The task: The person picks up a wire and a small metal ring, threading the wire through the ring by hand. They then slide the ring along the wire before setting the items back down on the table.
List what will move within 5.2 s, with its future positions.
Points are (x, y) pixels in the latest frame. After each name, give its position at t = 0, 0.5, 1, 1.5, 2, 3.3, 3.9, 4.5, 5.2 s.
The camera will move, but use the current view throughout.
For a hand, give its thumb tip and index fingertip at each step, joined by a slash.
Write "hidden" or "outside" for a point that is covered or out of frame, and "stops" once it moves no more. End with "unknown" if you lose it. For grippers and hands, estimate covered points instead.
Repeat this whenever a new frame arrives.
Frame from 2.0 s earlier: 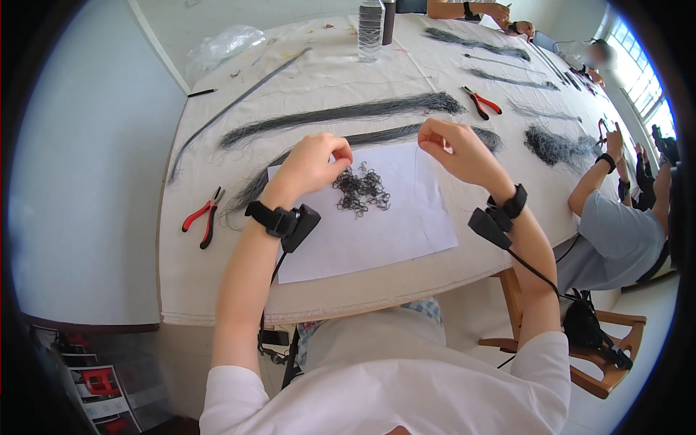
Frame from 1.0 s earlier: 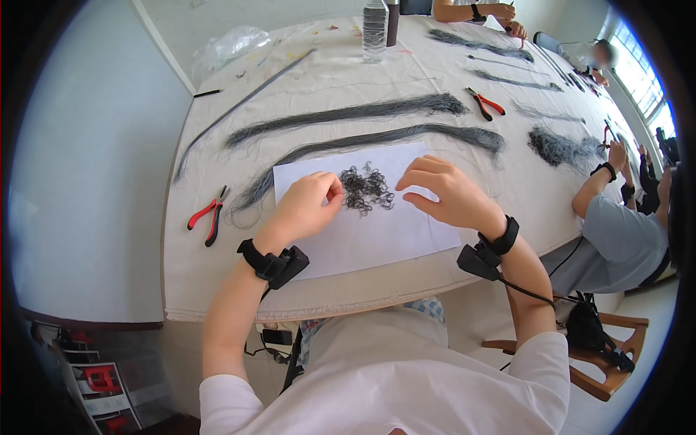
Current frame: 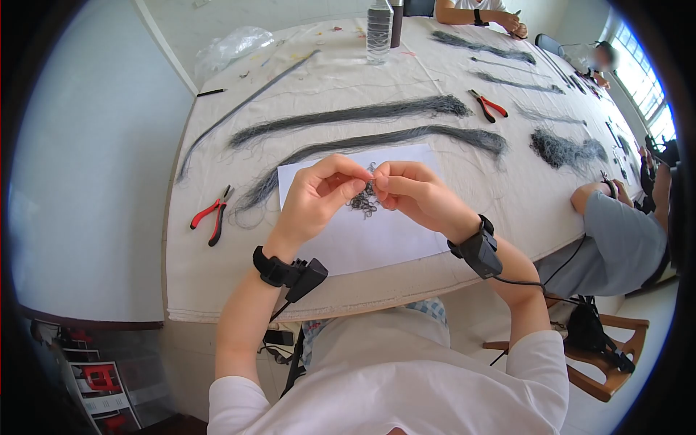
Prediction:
small dark metal ring: (370, 182) (367, 190) (358, 176) (395, 121) (338, 95) (360, 129) (366, 121) (343, 109) hidden
thin gray wire strand: (375, 182) (371, 189) (445, 192) (438, 136) (364, 129) (384, 165) (387, 174) (379, 169) (360, 71)
left hand: (362, 186)/(366, 179) (361, 192)/(364, 186) (352, 175)/(354, 175) (387, 120)/(389, 121) (326, 97)/(328, 90) (350, 127)/(351, 122) (350, 128)/(364, 127) (340, 115)/(332, 125) (291, 93)/(285, 105)
right hand: (380, 181)/(381, 193) (375, 186)/(377, 199) (489, 212)/(488, 206) (482, 151)/(481, 151) (350, 100)/(354, 96) (380, 130)/(366, 108) (377, 118)/(373, 110) (369, 117)/(358, 86) (593, 75)/(582, 102)

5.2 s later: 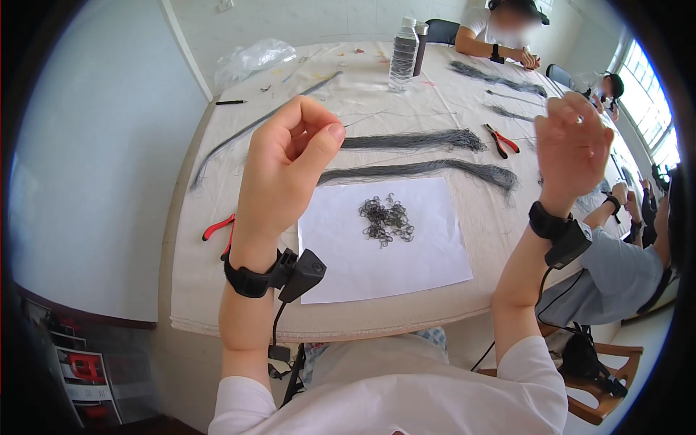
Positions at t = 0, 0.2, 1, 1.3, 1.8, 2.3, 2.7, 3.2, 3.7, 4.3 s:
thin gray wire strand: (408, 115) (417, 118) (436, 187) (431, 182) (429, 185) (424, 186) (426, 191) (428, 192) (428, 198) (427, 187)
left hand: (340, 127)/(332, 138) (342, 131)/(334, 142) (395, 183)/(390, 179) (395, 183)/(393, 176) (393, 181)/(396, 174) (391, 178)/(393, 173) (395, 178)/(396, 175) (396, 181)/(400, 177) stops
right hand: (608, 129)/(595, 155) (628, 143)/(625, 151) (439, 157)/(436, 145) (433, 168)/(436, 157) (436, 176)/(436, 162) (427, 186)/(425, 168) (426, 184)/(426, 162) (427, 183)/(428, 165) (423, 194)/(425, 171) (430, 189)/(430, 165)

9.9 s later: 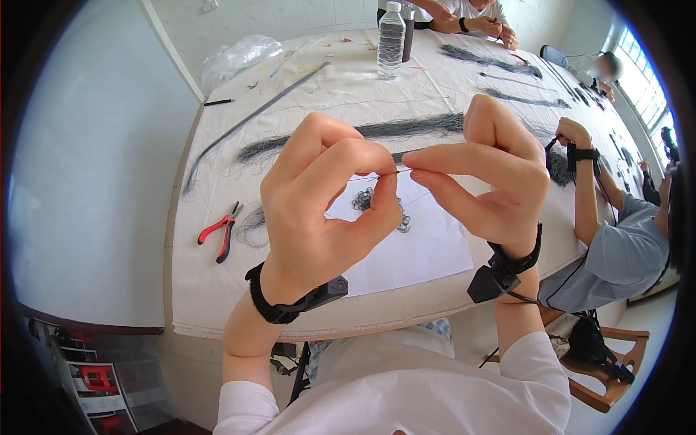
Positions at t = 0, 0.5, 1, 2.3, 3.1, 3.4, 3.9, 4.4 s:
small dark metal ring: (397, 172) (398, 171) (410, 190) (391, 184) (377, 168) (369, 164) (371, 156) (366, 152)
thin gray wire strand: (411, 173) (420, 169) (433, 189) (412, 188) (383, 188) (375, 191) (374, 183) (396, 175)
left hand: (376, 181)/(383, 176) (377, 180)/(386, 174) (387, 195)/(398, 189) (362, 181)/(373, 187) (349, 175)/(355, 174) (346, 169)/(352, 166) (351, 160)/(353, 158) (347, 159)/(348, 159)
right hand: (426, 185)/(422, 155) (431, 178)/(428, 145) (449, 160)/(440, 149) (443, 178)/(433, 168) (401, 189)/(384, 186) (416, 227)/(395, 195) (432, 238)/(389, 185) (408, 223)/(427, 194)

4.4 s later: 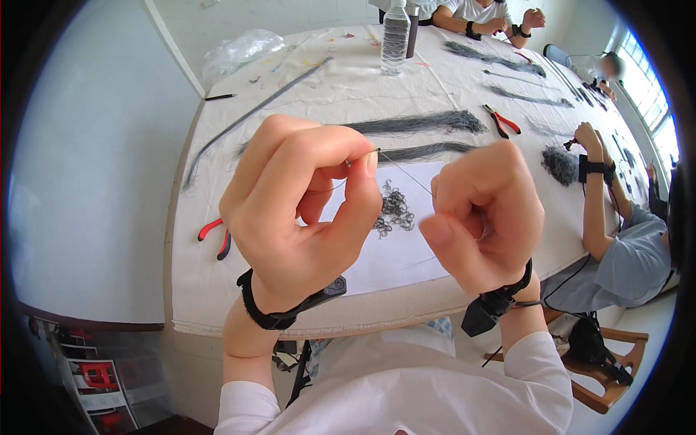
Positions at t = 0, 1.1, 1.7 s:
small dark metal ring: (377, 150) (370, 153) (400, 169)
thin gray wire strand: (409, 175) (374, 195) (413, 182)
left hand: (357, 157)/(359, 157) (345, 159)/(351, 157) (376, 171)/(383, 172)
right hand: (420, 225)/(441, 195) (399, 204)/(392, 199) (413, 221)/(409, 215)

